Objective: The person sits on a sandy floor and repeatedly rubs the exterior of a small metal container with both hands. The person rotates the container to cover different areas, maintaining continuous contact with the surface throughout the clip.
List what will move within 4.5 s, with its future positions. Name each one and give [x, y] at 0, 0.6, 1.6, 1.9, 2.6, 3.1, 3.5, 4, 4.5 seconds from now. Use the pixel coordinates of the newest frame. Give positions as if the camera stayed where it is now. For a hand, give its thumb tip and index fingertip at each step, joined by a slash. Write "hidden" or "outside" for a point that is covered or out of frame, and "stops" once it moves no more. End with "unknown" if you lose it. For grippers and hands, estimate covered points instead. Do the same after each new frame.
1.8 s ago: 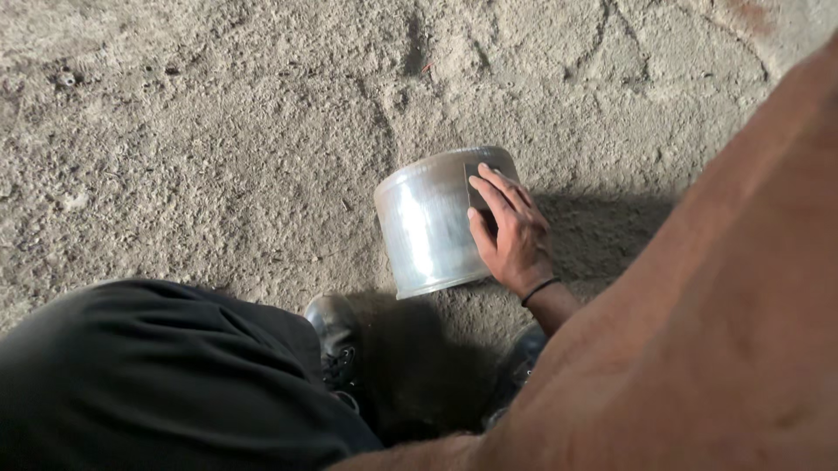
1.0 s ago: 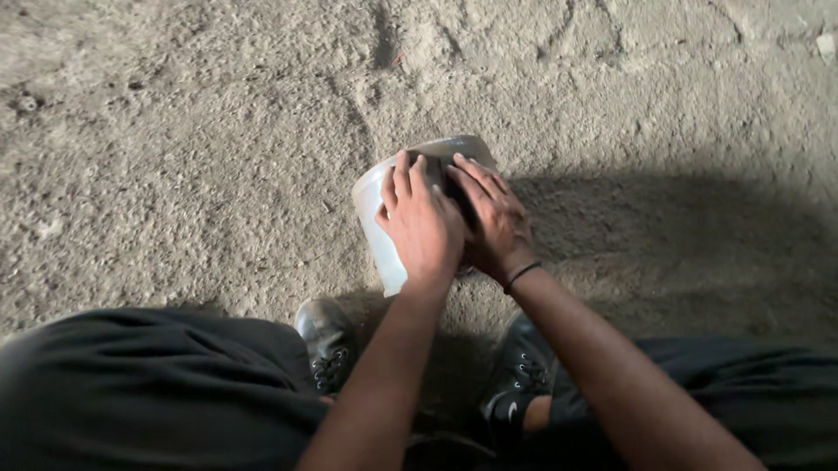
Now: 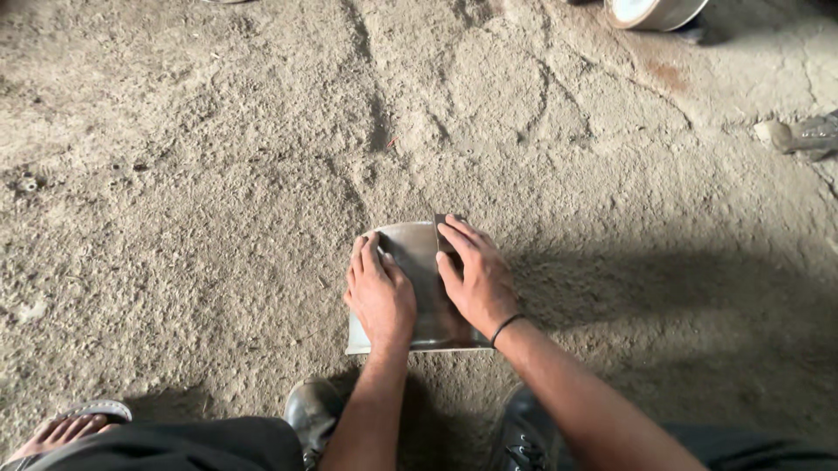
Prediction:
silver metal pot: [419, 287] [435, 290] [441, 290] [444, 291] [447, 290] [443, 289] stops
dark sandpaper piece: [450, 238] [472, 265] [464, 256] [464, 296] [470, 254] [468, 271] [460, 296] [453, 287] [446, 284]
left hand: [386, 257]/[372, 236] [428, 266]/[422, 239] [428, 257]/[426, 241] [420, 260]/[426, 244] [436, 265]/[427, 246] [414, 269]/[408, 239] [407, 269]/[401, 239] [406, 269]/[399, 239] [414, 270]/[408, 242]
right hand: [441, 260]/[444, 230] [466, 279]/[466, 247] [478, 277]/[458, 246] [464, 321]/[450, 280] [472, 279]/[465, 244] [466, 295]/[458, 260] [460, 320]/[455, 283] [458, 312]/[448, 276] [447, 310]/[438, 275]

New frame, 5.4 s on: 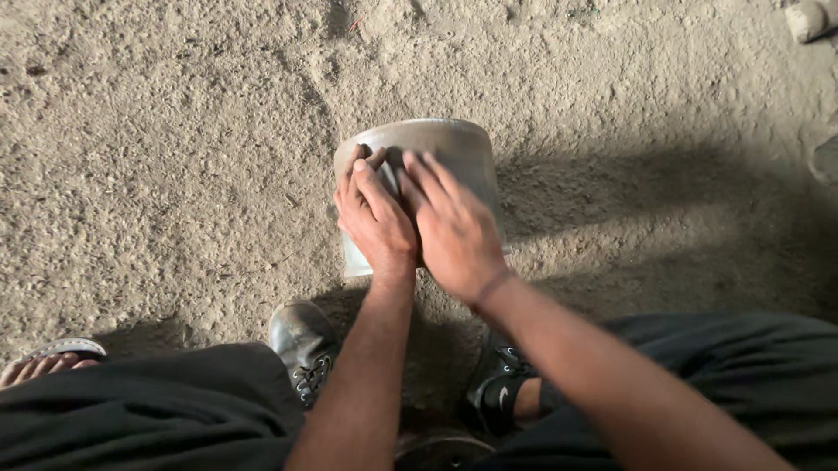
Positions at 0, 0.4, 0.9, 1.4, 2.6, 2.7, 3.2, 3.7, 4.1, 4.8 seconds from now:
silver metal pot: [416, 195] [421, 195] [428, 195] stops
dark sandpaper piece: [418, 179] [433, 131] [449, 135] [451, 139] [459, 154] [459, 179] [465, 173] [465, 154] [458, 136] [444, 187]
left hand: [362, 168]/[378, 153] [382, 163]/[394, 153] [402, 166]/[408, 154] [405, 168]/[411, 156] [413, 165]/[413, 153] [415, 167]/[413, 153] [424, 186]/[402, 152] [420, 192]/[381, 159] [418, 191]/[382, 155] [399, 203]/[381, 159]
right hand: [424, 211]/[405, 172] [431, 160]/[419, 129] [451, 161]/[442, 130] [450, 163]/[443, 130] [461, 183]/[452, 141] [463, 208]/[454, 162] [462, 207]/[458, 162] [455, 183]/[458, 149] [449, 164]/[449, 134] [438, 216]/[428, 179]

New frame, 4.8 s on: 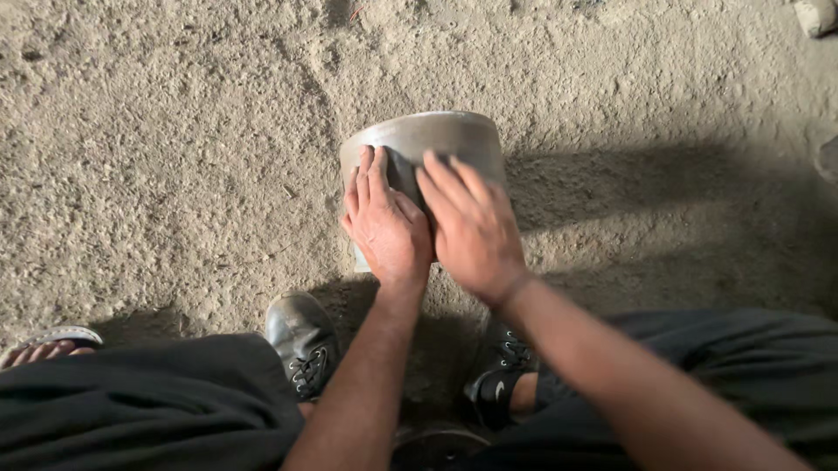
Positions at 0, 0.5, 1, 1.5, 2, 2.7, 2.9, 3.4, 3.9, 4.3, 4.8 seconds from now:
silver metal pot: [424, 188] [424, 190] [426, 192] [428, 190] [427, 191] [429, 209] [429, 212] [427, 223] stops
dark sandpaper piece: [439, 178] [435, 143] [437, 127] [454, 125] [476, 137] [476, 203] [475, 209] [476, 232] [473, 242] [470, 247] [472, 220]
left hand: [394, 194]/[376, 149] [393, 195]/[377, 150] [393, 197]/[377, 152] [395, 195]/[378, 151] [395, 196]/[378, 153] [392, 198]/[372, 163] [404, 195]/[369, 162] [424, 223]/[352, 212] [422, 246]/[355, 252] [416, 243]/[353, 254] [397, 233]/[346, 220]
right hand: [433, 207]/[424, 170] [427, 170]/[423, 139] [432, 156]/[430, 125] [450, 148]/[448, 120] [466, 156]/[469, 129] [460, 228]/[467, 193] [458, 233]/[466, 198] [460, 253]/[466, 218] [458, 268]/[463, 228] [454, 268]/[461, 229] [458, 250]/[468, 209]

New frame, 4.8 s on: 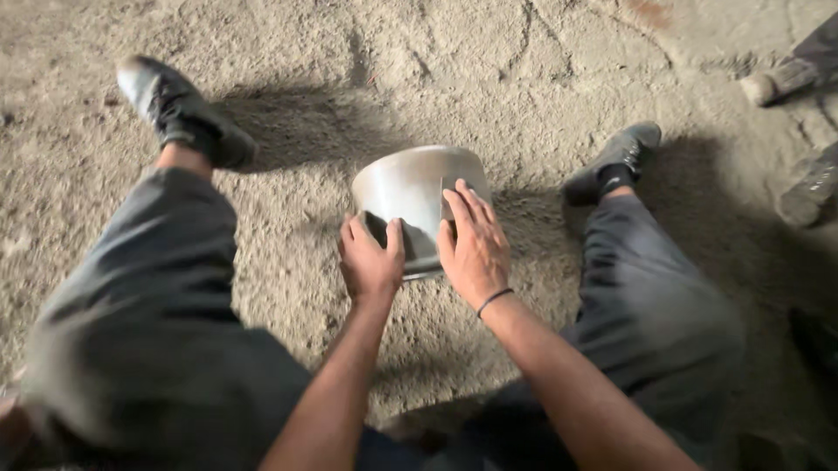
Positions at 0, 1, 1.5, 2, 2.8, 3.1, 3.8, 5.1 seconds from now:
silver metal pot: [422, 212] [421, 169] [413, 173] [405, 175] stops
dark sandpaper piece: [456, 200] [452, 162] [445, 139] [432, 174] [422, 118] [432, 173] [422, 143] [410, 119]
left hand: [397, 218]/[356, 211] [409, 125]/[390, 133] [394, 132]/[373, 138] [380, 128]/[369, 138] [396, 118]/[388, 125] stops
right hand: [445, 225]/[452, 193] [450, 183]/[450, 153] [443, 158]/[439, 139] [430, 204]/[427, 179] [418, 138]/[420, 115] [427, 192]/[424, 167] [411, 168]/[416, 142] [404, 146]/[407, 121]

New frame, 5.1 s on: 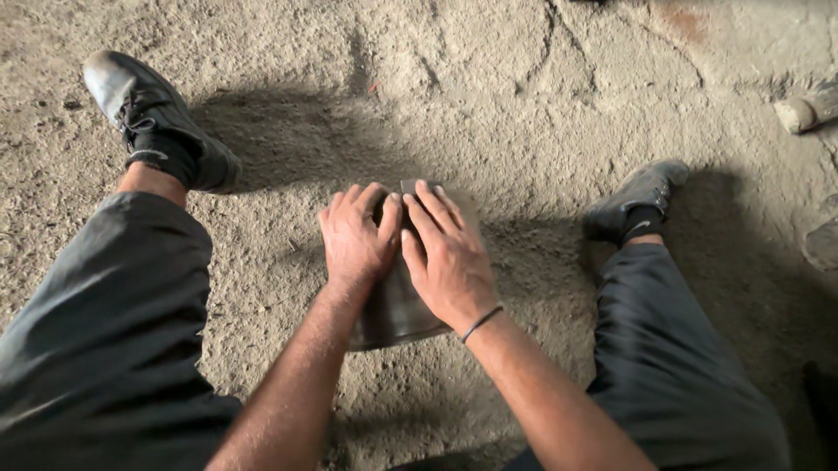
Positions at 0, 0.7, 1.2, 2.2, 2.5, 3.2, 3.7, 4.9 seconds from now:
silver metal pot: [406, 268] [417, 268] [418, 265] [419, 268] [423, 267] [425, 269] [416, 270] [423, 274]
dark sandpaper piece: [416, 203] [417, 249] [417, 216] [436, 194] [455, 269] [464, 223] [465, 241] [481, 227]
left hand: [396, 199]/[386, 199] [385, 195]/[382, 189] [389, 189]/[384, 191] [393, 190]/[387, 194] [397, 195]/[388, 199] [405, 197]/[390, 207] [407, 201]/[387, 206] [417, 210]/[388, 205]
right hand: [407, 239]/[413, 204] [403, 285]/[407, 249] [403, 257]/[408, 218] [421, 229]/[430, 196] [440, 302]/[445, 260] [453, 247]/[455, 217] [455, 263]/[456, 233] [478, 215]/[476, 198]

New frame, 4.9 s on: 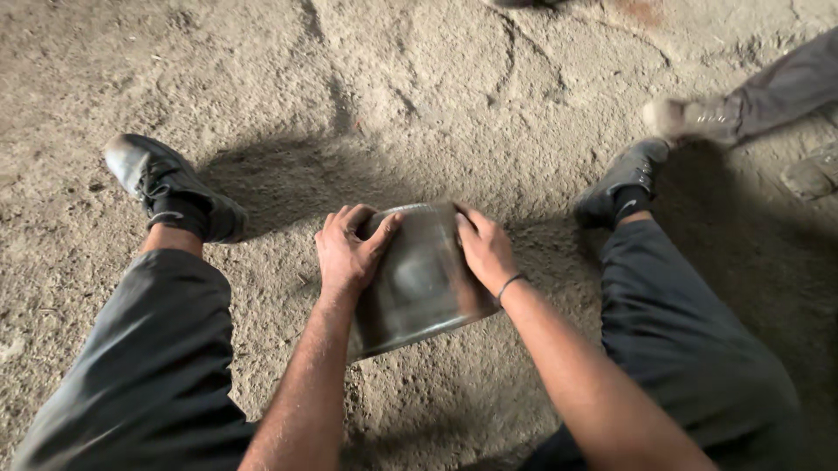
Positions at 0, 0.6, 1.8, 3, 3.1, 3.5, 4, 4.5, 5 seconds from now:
silver metal pot: [416, 277] [401, 275] [421, 272] [391, 272] [384, 274] [377, 273] [400, 268] [403, 266] [407, 269]
dark sandpaper piece: [465, 228] [472, 269] [494, 265] [411, 270] [412, 306] [388, 226] [431, 229] [441, 249] [433, 265]
left hand: [399, 219]/[374, 220] [312, 231]/[308, 242] [340, 243]/[335, 262] [348, 215]/[356, 205] [337, 216]/[345, 212] [337, 215]/[346, 211] [375, 204]/[381, 202] [391, 199]/[396, 196] [386, 198]/[387, 195]
right hand: [459, 216]/[456, 202] [466, 250]/[450, 254] [488, 243]/[469, 248] [405, 298]/[399, 265] [412, 319]/[403, 286] [373, 242]/[386, 212] [417, 237]/[426, 202] [430, 261]/[435, 228] [421, 276]/[420, 244]

